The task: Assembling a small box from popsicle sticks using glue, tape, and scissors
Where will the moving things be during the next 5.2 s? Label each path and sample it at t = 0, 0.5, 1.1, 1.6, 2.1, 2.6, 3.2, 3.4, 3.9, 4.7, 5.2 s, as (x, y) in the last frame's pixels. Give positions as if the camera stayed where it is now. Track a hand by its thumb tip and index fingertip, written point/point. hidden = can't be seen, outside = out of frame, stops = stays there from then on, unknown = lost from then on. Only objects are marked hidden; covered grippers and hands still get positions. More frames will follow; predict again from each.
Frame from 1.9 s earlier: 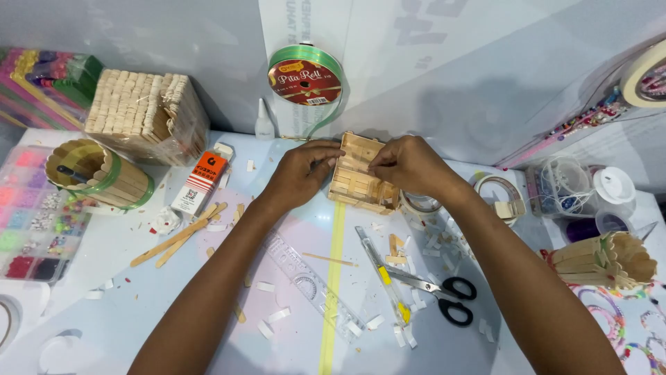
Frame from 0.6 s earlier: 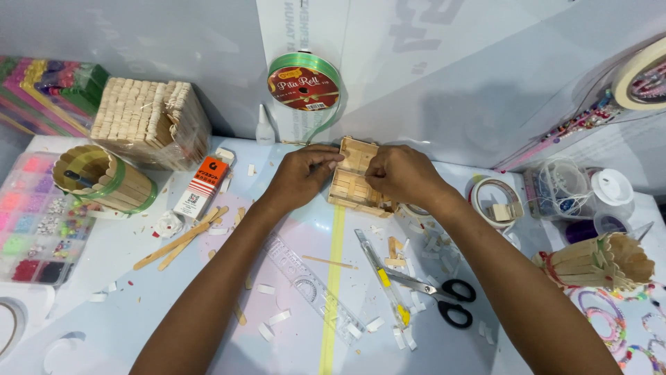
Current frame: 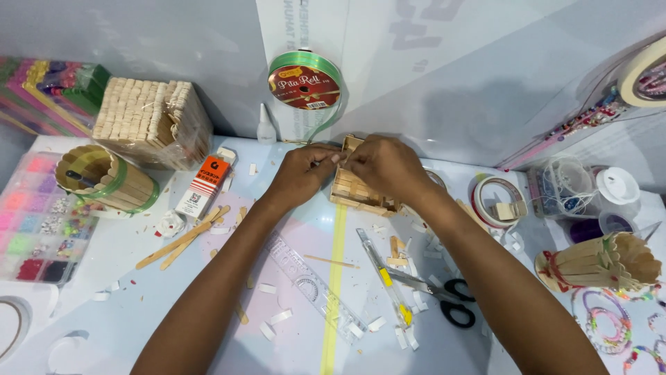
popsicle stick box with compartments: (364, 179) (364, 179) (385, 186) (394, 195) (387, 194) (376, 191) (369, 217) (369, 222) (353, 250) (338, 239) (355, 255)
left hand: (336, 154)/(347, 152) (328, 158)/(332, 154) (339, 164)/(342, 168) (346, 180)/(353, 179) (344, 202)/(347, 175) (340, 208)/(317, 169) (362, 227)/(335, 182) (359, 228)/(343, 180) (339, 247)/(347, 181) (340, 237)/(319, 174) (342, 284)/(358, 280)
right hand: (351, 167)/(349, 164) (407, 186)/(404, 184) (432, 161)/(421, 180) (432, 169)/(423, 183) (427, 188)/(420, 184) (410, 218)/(411, 206) (370, 272)/(396, 225) (368, 289)/(394, 235) (374, 316)/(392, 259) (387, 282)/(416, 241) (416, 255)/(440, 221)

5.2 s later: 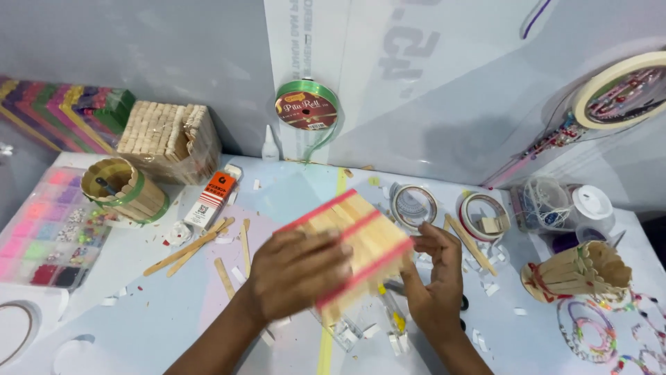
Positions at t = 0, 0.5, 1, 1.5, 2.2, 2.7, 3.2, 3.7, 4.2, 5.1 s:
popsicle stick box with compartments: (349, 248) (331, 240) (326, 231) (307, 207) (310, 206) (300, 200) (298, 200) (302, 205) (317, 210) (323, 225)
left hand: (337, 275)/(351, 270) (331, 228)/(307, 188) (333, 231)/(296, 187) (313, 218)/(276, 178) (310, 217)/(280, 200) (300, 214)/(268, 195) (293, 212)/(262, 188) (287, 212)/(262, 172) (308, 215)/(283, 184) (305, 215)/(289, 185)
right hand: (405, 258)/(426, 226) (394, 263)/(406, 233) (338, 263)/(341, 228) (359, 251)/(372, 228) (311, 277)/(316, 244) (310, 263)/(311, 229) (323, 254)/(319, 256) (339, 263)/(344, 247) (351, 252)/(350, 244) (361, 247)/(359, 248)

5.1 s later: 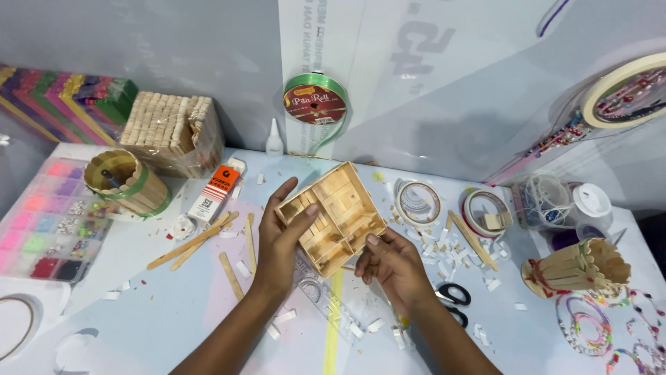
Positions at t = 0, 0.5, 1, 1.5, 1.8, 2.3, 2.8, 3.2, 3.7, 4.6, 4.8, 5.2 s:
popsicle stick box with compartments: (331, 219) (361, 212) (356, 211) (339, 195) (347, 201) (354, 201) (351, 202) (339, 194) (327, 186) (368, 216) (369, 213) (360, 209)
left hand: (315, 208)/(298, 178) (366, 277)/(347, 194) (358, 244)/(335, 204) (340, 223)/(305, 180) (349, 231)/(314, 176) (350, 233)/(320, 179) (364, 253)/(360, 242) (354, 252)/(353, 234) (350, 238)/(346, 226) (367, 273)/(372, 239) (365, 264)/(365, 232) (350, 222)/(338, 195)
right hand: (368, 241)/(365, 242) (377, 251)/(376, 274) (369, 256)/(356, 250) (377, 240)/(370, 223) (372, 246)/(367, 231) (368, 252)/(365, 235) (370, 255)/(365, 227) (378, 255)/(374, 233) (376, 249)/(371, 229) (416, 243)/(406, 221) (412, 232)/(402, 215) (387, 234)/(387, 211)

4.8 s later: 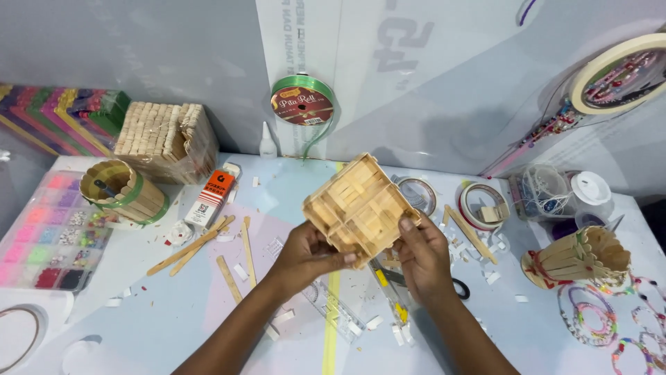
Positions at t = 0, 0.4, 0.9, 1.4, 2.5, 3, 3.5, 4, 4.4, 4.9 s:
popsicle stick box with compartments: (361, 210) (350, 207) (353, 225) (354, 228) (329, 214) (346, 218) (350, 219) (348, 220) (351, 224) (310, 210)
left hand: (356, 261)/(356, 229) (337, 220)/(327, 193) (331, 224)/(322, 195) (342, 231)/(331, 199) (327, 216)/(307, 184) (340, 237)/(312, 184) (342, 238)/(316, 182) (340, 235)/(317, 185) (339, 240)/(324, 185) (300, 203)/(287, 174)
right hand: (405, 227)/(395, 211) (378, 230)/(379, 207) (387, 228)/(383, 207) (376, 231)/(378, 211) (395, 225)/(388, 200) (375, 235)/(378, 209) (376, 238)/(383, 210) (377, 240)/(383, 218) (377, 232)/(378, 220) (401, 222)/(395, 215)

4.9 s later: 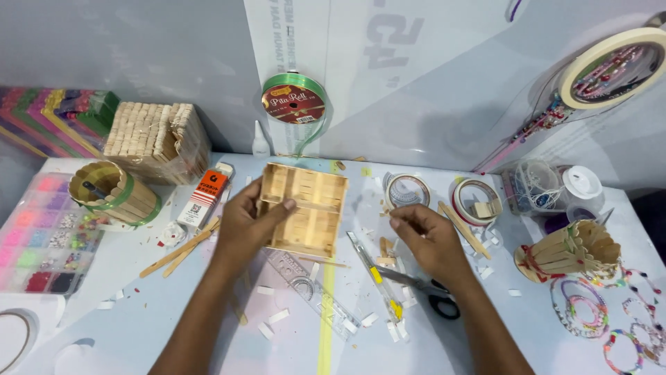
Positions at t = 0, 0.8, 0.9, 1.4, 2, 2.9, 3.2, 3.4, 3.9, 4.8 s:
popsicle stick box with compartments: (303, 210) (320, 216) stops
small cut popsicle stick piece: (386, 260) (389, 258) (391, 252) (344, 196) (313, 197) (326, 195) (323, 196) (316, 199) (312, 202) (311, 202)
left hand: (292, 204)/(279, 175) (330, 207)/(326, 183) (330, 205)/(327, 183) (305, 196)/(315, 189) (306, 201)/(312, 198) (290, 195)/(290, 174) (296, 202)/(298, 180) (300, 203)/(296, 185) (305, 206)/(296, 190) (304, 207)/(295, 192)
right hand: (394, 221)/(388, 213) (398, 262)/(396, 258) (398, 255)/(397, 251) (356, 201)/(350, 197) (327, 198)/(324, 196) (340, 198)/(337, 196) (332, 200)/(332, 196) (329, 200)/(329, 196) (325, 199)/(329, 196) (325, 201)/(324, 197)

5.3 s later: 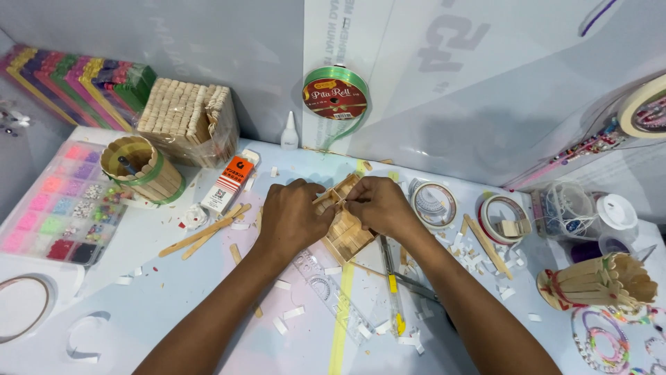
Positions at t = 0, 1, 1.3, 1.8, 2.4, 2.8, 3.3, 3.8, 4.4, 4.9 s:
popsicle stick box with compartments: (342, 219) (348, 205) stops
blue pencil: (127, 166) (127, 166) (127, 166) (127, 166) (127, 166) (127, 166) (127, 166) (127, 166) (127, 152) (419, 201)
left hand: (330, 206)/(320, 190) (332, 212)/(313, 181) (316, 202)/(330, 178) (335, 250)/(341, 193) (333, 247)/(340, 199) (332, 244)/(341, 195) (331, 244)/(339, 199) (338, 211)/(333, 193) (338, 216)/(341, 196) (337, 249)/(345, 198)
right hand: (348, 207)/(350, 201) (362, 205)/(356, 198) (362, 204)/(356, 199) (361, 206)/(355, 199) (352, 208)/(351, 200) (350, 207)/(353, 199) (400, 231)/(395, 227) (186, 202)/(191, 186) (111, 148)/(108, 147) (448, 206)/(435, 196)

